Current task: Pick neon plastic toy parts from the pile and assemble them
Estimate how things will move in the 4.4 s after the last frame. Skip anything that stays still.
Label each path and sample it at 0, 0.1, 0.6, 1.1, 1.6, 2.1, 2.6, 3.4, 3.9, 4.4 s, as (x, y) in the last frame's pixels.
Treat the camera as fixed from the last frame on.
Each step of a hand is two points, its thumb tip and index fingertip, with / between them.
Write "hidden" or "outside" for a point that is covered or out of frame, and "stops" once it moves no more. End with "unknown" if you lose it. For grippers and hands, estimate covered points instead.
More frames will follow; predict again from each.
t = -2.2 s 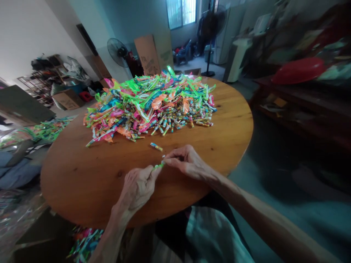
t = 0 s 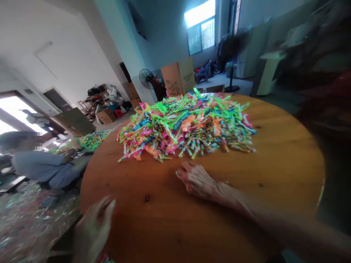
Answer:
orange and white plastic toy part: (152, 152) (152, 152) (152, 153) (151, 185) (164, 195) (164, 193) (174, 179) (167, 197) (161, 204) (164, 202)

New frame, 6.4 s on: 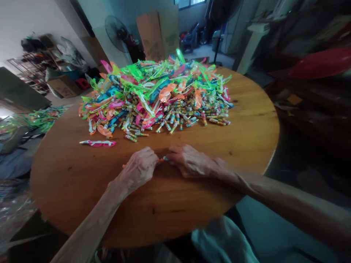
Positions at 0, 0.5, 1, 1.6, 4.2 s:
small printed tube with blue end: (166, 159) (141, 175) hidden hidden hidden
orange and white plastic toy part: (158, 161) (124, 181) hidden hidden hidden
pink and white plastic toy part: (99, 143) (99, 143) (99, 143) (115, 153) (135, 156)
small printed tube: hidden hidden hidden (142, 147) (159, 146)
left hand: (158, 160)/(157, 168) (119, 188)/(123, 190) unknown
right hand: (172, 165)/(170, 164) (160, 164)/(161, 163) (138, 147)/(134, 142) (147, 153)/(149, 148) (158, 144)/(158, 148)

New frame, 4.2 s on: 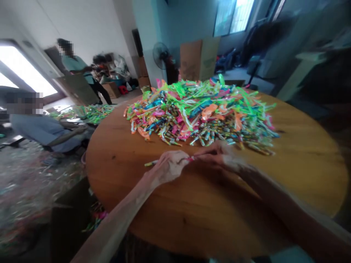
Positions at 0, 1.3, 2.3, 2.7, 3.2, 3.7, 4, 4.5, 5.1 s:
pink and white plastic toy part: (174, 160) (101, 163) hidden hidden hidden hidden hidden hidden hidden
small printed tube: (197, 156) (93, 138) hidden hidden hidden hidden hidden hidden hidden
small printed tube with blue end: hidden (209, 163) (198, 158) (197, 159) (199, 158) (205, 154) (202, 155) (203, 156) (201, 177)
orange and white plastic toy part: (143, 133) (143, 133) (142, 136) (165, 158) (185, 171) (180, 177) (184, 179) (181, 183) (178, 184)
left hand: (190, 160)/(188, 163) (122, 161)/(127, 159) (143, 127)/(142, 133) (160, 161)/(156, 164) (177, 157)/(170, 165) (179, 168)/(183, 170) (180, 172)/(187, 172) (182, 183)/(185, 181) (185, 189)/(187, 191)
right hand: (197, 154)/(194, 158) (207, 166)/(211, 176) (200, 159)/(199, 162) (199, 161)/(199, 163) (201, 160)/(200, 162) (206, 156)/(205, 160) (204, 157)/(203, 161) (205, 159)/(205, 162) (204, 181)/(202, 180)

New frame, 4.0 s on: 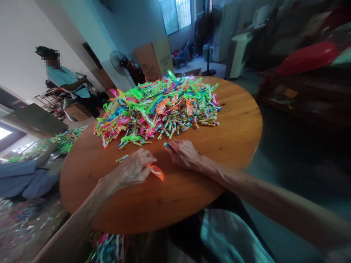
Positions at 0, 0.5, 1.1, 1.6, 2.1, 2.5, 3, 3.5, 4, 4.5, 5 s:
small printed tube with blue end: (167, 145) (168, 146) (168, 164) (169, 169) (169, 171) (168, 172) (168, 174) (141, 191) hidden hidden hidden
orange and white plastic toy part: (155, 171) (152, 175) (150, 177) (147, 177) (144, 177) (140, 179) (148, 180) (119, 204) hidden hidden hidden
green plastic toy part: (131, 140) (131, 140) (131, 140) (131, 140) (131, 140) (131, 140) (131, 140) (131, 140) (131, 140) (127, 140) (117, 179)
left hand: (150, 166)/(157, 164) (152, 175)/(156, 172) (155, 179)/(159, 180) (160, 175)/(161, 181) (161, 174)/(162, 182) (162, 176)/(163, 179) (131, 189)/(133, 172) (106, 216)/(113, 210) unknown
right hand: (167, 147)/(170, 150) (168, 148)/(172, 151) (171, 167)/(171, 167) (172, 172)/(174, 172) (173, 174)/(175, 176) (171, 175)/(173, 178) (170, 175)/(171, 178) (144, 164)/(148, 162) unknown

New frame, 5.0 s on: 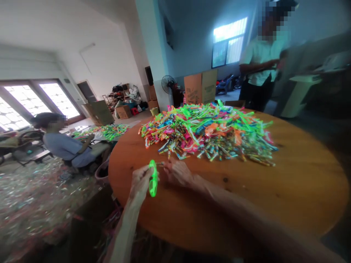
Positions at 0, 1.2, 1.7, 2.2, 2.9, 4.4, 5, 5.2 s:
green plastic toy part: (153, 178) (199, 181) (200, 181) (200, 181) (202, 185) hidden hidden hidden
small printed tube: (162, 164) (214, 177) hidden hidden (211, 182) hidden hidden hidden
orange plastic toy part: hidden hidden hidden hidden hidden (184, 155) (175, 176) (178, 178)
left hand: (156, 168)/(156, 172) (201, 181)/(200, 187) (201, 181)/(200, 185) (202, 180)/(201, 185) (206, 183)/(204, 189) (152, 186)/(158, 177) (172, 179)/(173, 178) (173, 179)/(172, 182)
right hand: (167, 170)/(166, 170) (221, 180)/(215, 180) unknown

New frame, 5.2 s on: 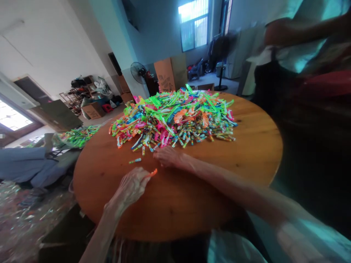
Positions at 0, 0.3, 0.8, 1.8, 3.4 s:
orange plastic toy part: (153, 173) (158, 173) (160, 172) (158, 180) hidden
small printed tube: (155, 155) (164, 168) (166, 169) (164, 177) hidden
left hand: (148, 176)/(148, 179) (154, 175)/(155, 178) (157, 175)/(158, 178) (158, 179)/(158, 172) (149, 183)/(147, 177)
right hand: (161, 160)/(157, 159) (167, 171)/(166, 172) (170, 171)/(167, 172) (172, 188)/(165, 181) unknown

